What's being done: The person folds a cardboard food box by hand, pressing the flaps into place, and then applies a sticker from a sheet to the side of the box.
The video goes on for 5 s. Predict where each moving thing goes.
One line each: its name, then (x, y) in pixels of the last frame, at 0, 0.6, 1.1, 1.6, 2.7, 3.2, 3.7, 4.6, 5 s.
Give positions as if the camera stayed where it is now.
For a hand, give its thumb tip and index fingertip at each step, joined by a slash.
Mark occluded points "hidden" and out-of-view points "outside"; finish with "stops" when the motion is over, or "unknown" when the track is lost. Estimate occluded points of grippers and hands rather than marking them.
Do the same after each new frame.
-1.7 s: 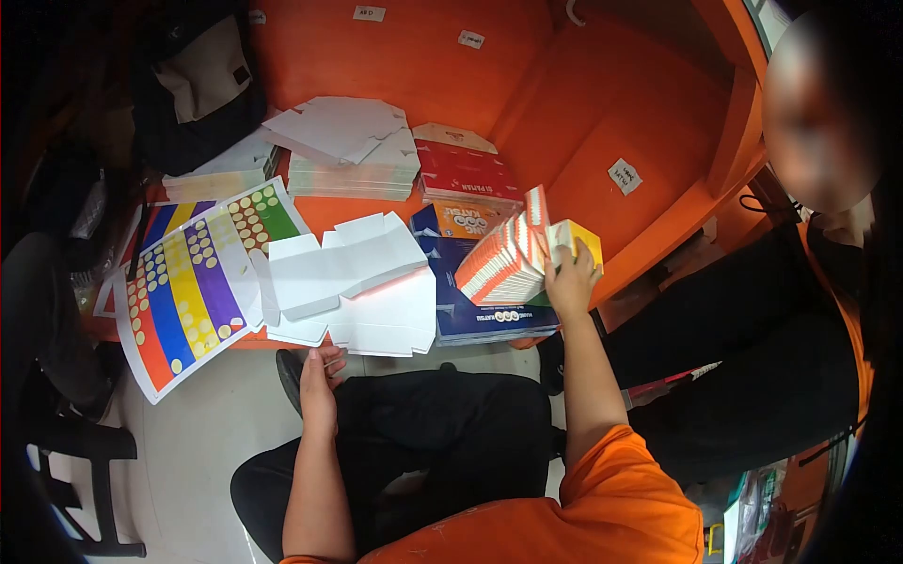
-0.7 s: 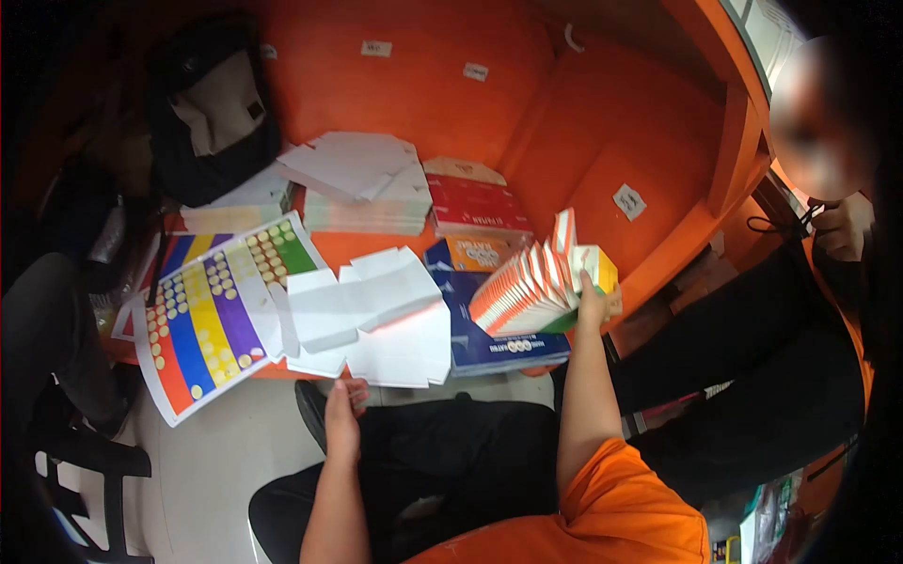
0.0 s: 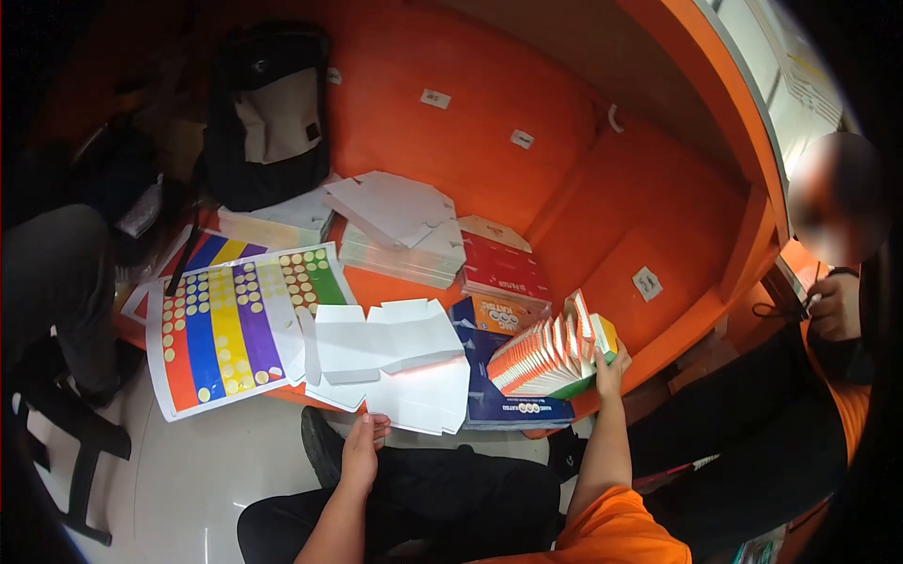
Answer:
stack of nested orange, white and green food boxes: (552, 354) (546, 352) (538, 353) (531, 357) (531, 359) (529, 362) (539, 362) (548, 351) (548, 351)
left hand: (364, 414)/(385, 419) (364, 413)/(384, 418) (366, 416)/(387, 420) (367, 418)/(384, 424) (367, 418)/(385, 423) (369, 421)/(388, 428) (388, 425)/(386, 424) (399, 444)/(384, 416) (392, 432)/(377, 403)
right hand: (598, 350)/(623, 339) (599, 335)/(618, 329) (586, 360)/(604, 344) (567, 367)/(570, 334) (549, 338)/(550, 317) (520, 342)/(535, 323) (516, 342)/(530, 322) (425, 375)/(417, 359) (411, 370)/(412, 370)

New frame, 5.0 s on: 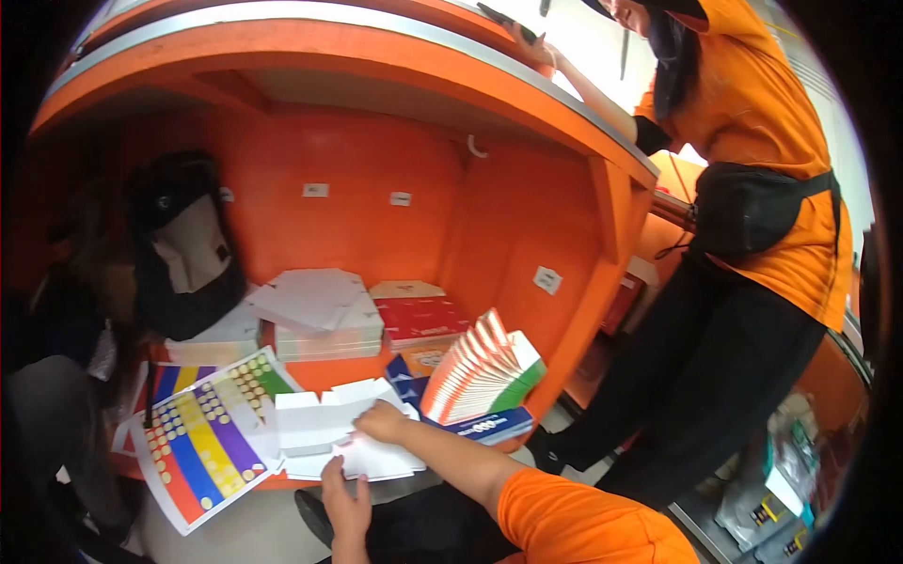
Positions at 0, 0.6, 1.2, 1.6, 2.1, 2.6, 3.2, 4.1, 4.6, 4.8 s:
foldable cardboard food box, white inside and colorful outside: (336, 419) (350, 421) (350, 431) (331, 437) (369, 408) (354, 415) (347, 448) (353, 469) (344, 456) (347, 448)
left hand: (363, 480)/(341, 460) (349, 480)/(345, 470) (381, 484)/(371, 475) (350, 461)/(350, 465) (384, 412)/(382, 417) (405, 424)/(393, 423) (394, 454)/(378, 440) (390, 477)/(380, 461) (399, 492)/(398, 477) (397, 485)/(389, 478)
right hand: (365, 430)/(367, 430) (396, 430)/(387, 428) (397, 441)/(391, 436) (406, 424)/(405, 406) (399, 430)/(401, 412) (415, 424)/(414, 412) (403, 454)/(400, 445) (407, 494)/(395, 453) (405, 475)/(401, 443) (414, 449)/(413, 448)

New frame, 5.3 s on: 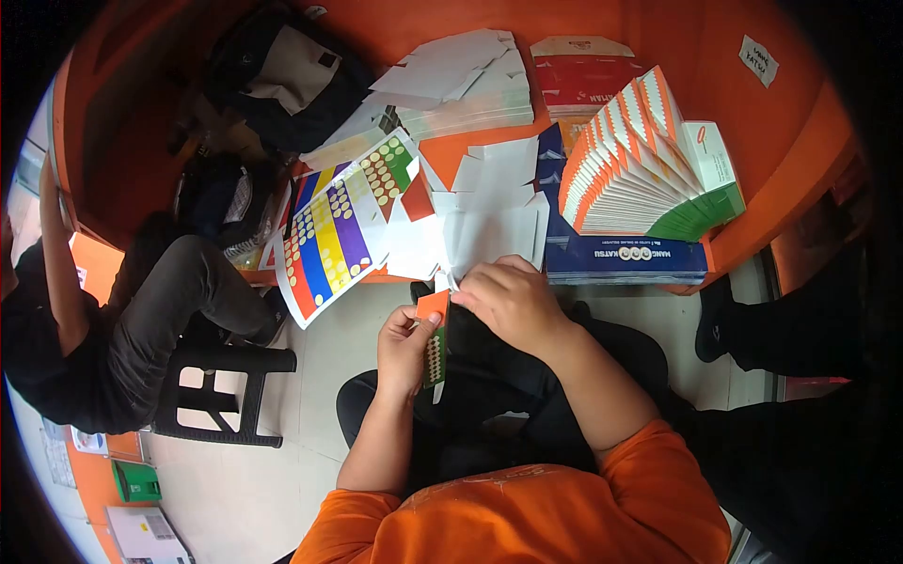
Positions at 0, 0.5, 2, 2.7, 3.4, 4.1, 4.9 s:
foldable cardboard food box, white inside and colorful outside: (432, 268) (422, 320) (403, 300) (401, 318) (385, 381) (390, 348) (405, 342)
left hand: (434, 313)/(436, 312) (442, 313)/(443, 309) (438, 318)/(440, 319) (427, 331)/(425, 315) (421, 359)/(420, 343) (433, 347)/(436, 338) (454, 364)/(452, 351)
right hand: (463, 298)/(470, 293) (456, 307)/(468, 300) (455, 313)/(463, 298) (442, 325)/(441, 317) (431, 346)/(437, 345) (424, 354)/(431, 347) (439, 342)/(442, 332)

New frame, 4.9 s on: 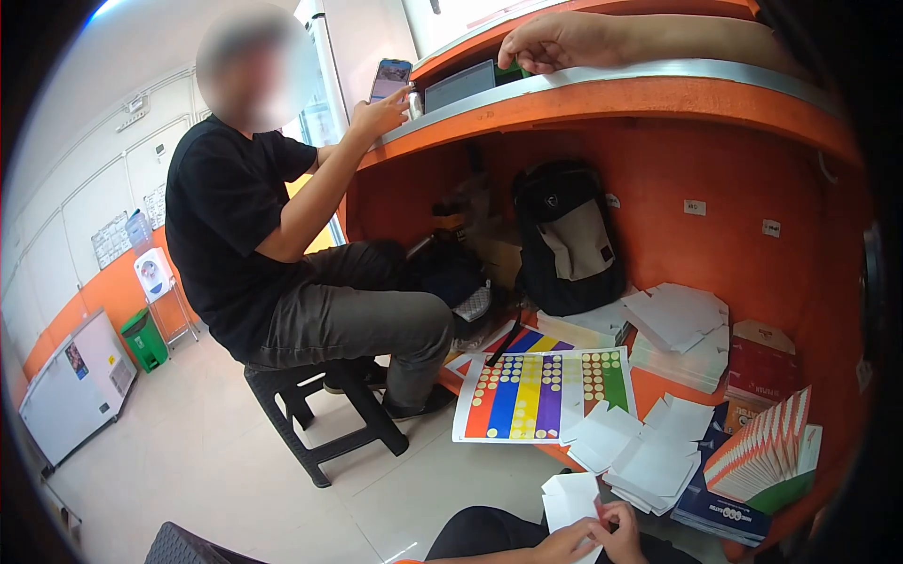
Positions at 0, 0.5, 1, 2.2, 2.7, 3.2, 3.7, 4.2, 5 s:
foldable cardboard food box, white inside and colorful outside: (573, 508) (588, 532) (588, 531) (597, 533) (599, 537) (586, 542) (583, 551) (584, 554) (592, 553)
left hand: (599, 538)/(601, 530) (583, 504)/(588, 490) (567, 477)/(570, 492) (591, 516)/(592, 504) (603, 517)/(601, 512) (596, 517)/(598, 518) stops
right hand: (597, 520)/(601, 514) (609, 517)/(608, 510) (602, 527)/(600, 522) (613, 535)/(614, 532) (626, 525)/(632, 525) (604, 520)/(609, 519) (603, 521)/(608, 520) (610, 513)/(617, 514) (607, 516)/(616, 513)

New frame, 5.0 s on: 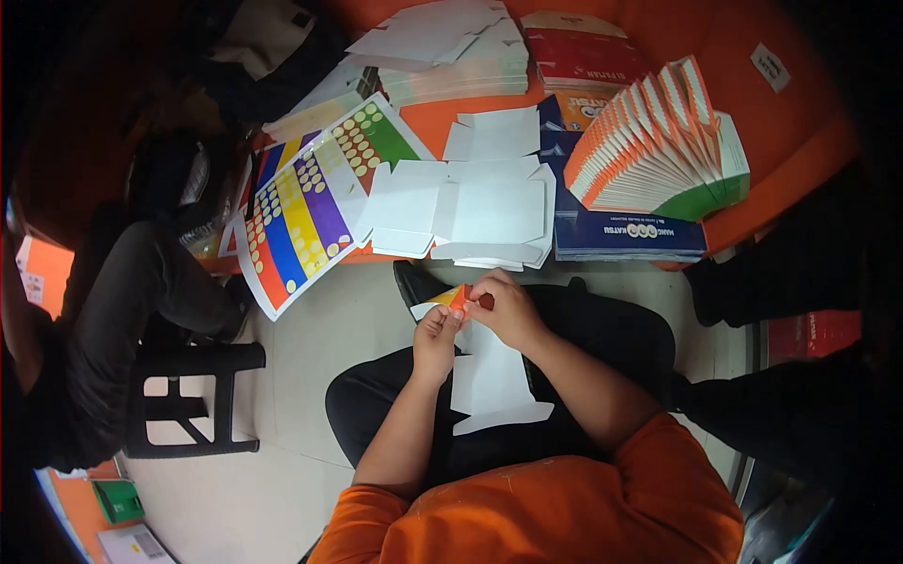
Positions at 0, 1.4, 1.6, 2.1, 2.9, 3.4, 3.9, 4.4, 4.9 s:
foldable cardboard food box, white inside and colorful outside: (487, 360) (443, 330) (442, 333) (367, 265) (397, 316) (410, 317) (438, 310) (421, 326) (424, 327)
left hand: (458, 310)/(463, 313) (461, 338)/(458, 318) (477, 340)/(473, 318) (452, 327)/(453, 310) (455, 331)/(460, 324) (449, 332)/(449, 334) (476, 341)/(476, 346) (471, 336)/(472, 339) (477, 333)/(479, 336)
right hand: (471, 305)/(479, 296) (481, 333)/(486, 323) (491, 341)/(493, 328) (500, 336)/(485, 318) (456, 324)/(452, 303) (468, 316)/(474, 312) (495, 316)/(499, 310) (483, 315)/(486, 310) (485, 315)/(494, 316)

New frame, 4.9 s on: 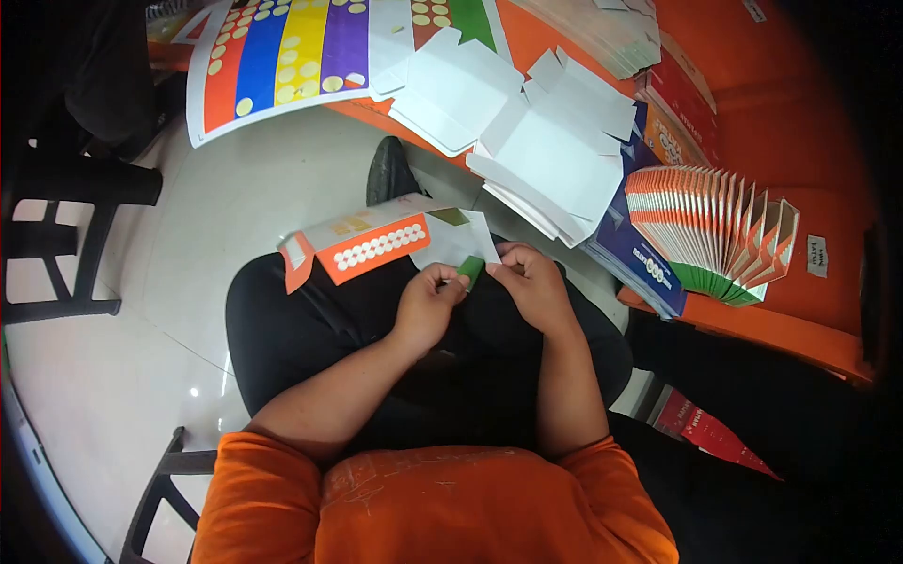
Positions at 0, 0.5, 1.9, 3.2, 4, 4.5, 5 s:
foldable cardboard food box, white inside and colorful outside: (402, 240) (398, 234) (403, 234) (398, 231) (402, 228) (429, 222) (444, 235)
left hand: (464, 278)/(463, 281) (464, 272)/(468, 271) (459, 271)/(464, 273) (449, 267)/(453, 267) (453, 266)/(456, 258) (464, 267)/(465, 256) (434, 239)/(438, 229)
right hand: (493, 266)/(499, 271) (473, 264)/(482, 264) (471, 269)/(483, 265) (470, 270)/(473, 269) (476, 269)/(479, 264) (479, 290)/(481, 262) (484, 267)/(492, 252)

